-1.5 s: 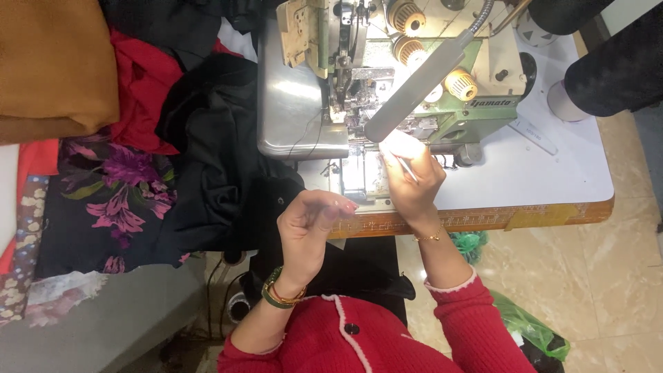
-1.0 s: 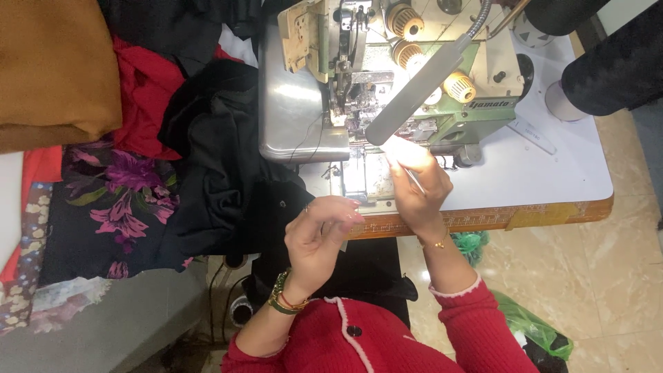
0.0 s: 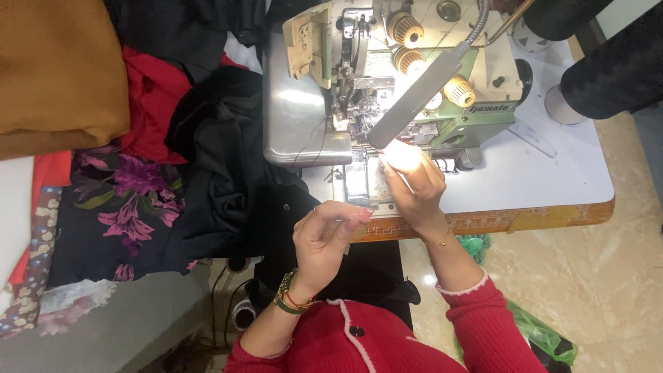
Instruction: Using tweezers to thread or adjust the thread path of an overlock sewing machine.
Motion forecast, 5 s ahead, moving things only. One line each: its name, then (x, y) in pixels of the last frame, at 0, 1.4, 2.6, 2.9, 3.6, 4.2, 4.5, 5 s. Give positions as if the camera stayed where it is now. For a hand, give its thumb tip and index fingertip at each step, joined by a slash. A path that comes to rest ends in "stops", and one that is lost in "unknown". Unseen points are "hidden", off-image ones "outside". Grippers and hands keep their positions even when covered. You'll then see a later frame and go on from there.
metal tweezers: (394, 166) (401, 166) (397, 167) (391, 167) (384, 157) (393, 161) (396, 156) (410, 154)
left hand: (357, 217)/(360, 219) (342, 215)/(347, 217) (344, 216)/(352, 216) (347, 218)/(355, 217) (353, 215)/(357, 217) (351, 215)/(354, 217) stops
right hand: (386, 158)/(390, 167) (396, 160)/(403, 168) (393, 166)/(405, 171) (387, 167)/(395, 168) (384, 162)/(386, 170) (389, 156)/(395, 163) (388, 150)/(396, 153) (405, 151)/(413, 159)

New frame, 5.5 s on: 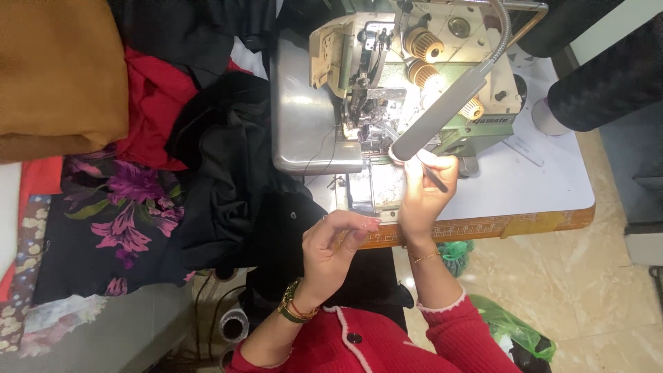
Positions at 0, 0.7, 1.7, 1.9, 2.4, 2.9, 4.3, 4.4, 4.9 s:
metal tweezers: (418, 162) (408, 164) (390, 168) (387, 167) (386, 173) (417, 161) (417, 165) (417, 165) (422, 171)
left hand: (363, 225)/(367, 227) (360, 225)/(367, 227) (350, 226)/(356, 228) (349, 226)/(355, 228) (348, 226)/(354, 228) (349, 228)/(355, 232) (335, 226)/(338, 230) stops
right hand: (414, 158)/(424, 167) (406, 161)/(415, 169) (389, 169)/(394, 172) (381, 166)/(383, 168) (380, 175)/(382, 179) (410, 155)/(422, 160) (412, 156)/(423, 167) (410, 156)/(421, 167) (418, 163)/(428, 177)

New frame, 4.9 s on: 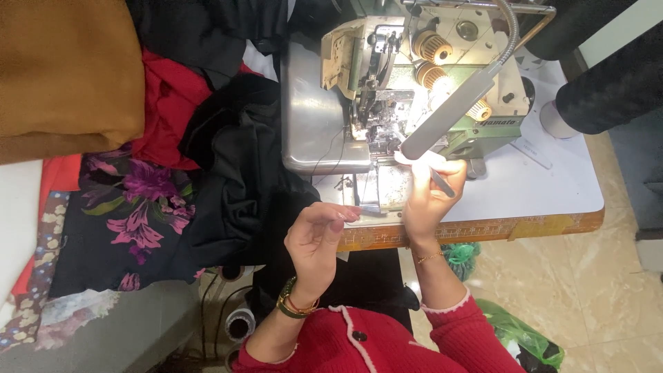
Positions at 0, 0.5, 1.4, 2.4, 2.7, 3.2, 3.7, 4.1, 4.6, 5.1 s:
metal tweezers: (427, 168) (398, 202) (432, 175) (405, 168) (406, 168) (398, 170) (401, 175) (413, 159) (409, 163) (423, 188)
left hand: (338, 217)/(342, 221) (330, 212)/(333, 215) (328, 213)/(333, 215) (336, 216)/(341, 220) (336, 217)/(341, 221) (336, 217)/(340, 220) (335, 217)/(340, 221) (334, 217)/(339, 221) (331, 215)/(334, 219) (326, 213)/(332, 217)
right hand: (423, 159)/(433, 173) (383, 201)/(391, 204) (417, 167)/(426, 175) (396, 163)/(405, 172) (399, 165)/(410, 172) (392, 165)/(397, 173) (399, 174)/(402, 182) (414, 157)/(426, 164) (407, 165)/(415, 172) (411, 184)/(425, 192)

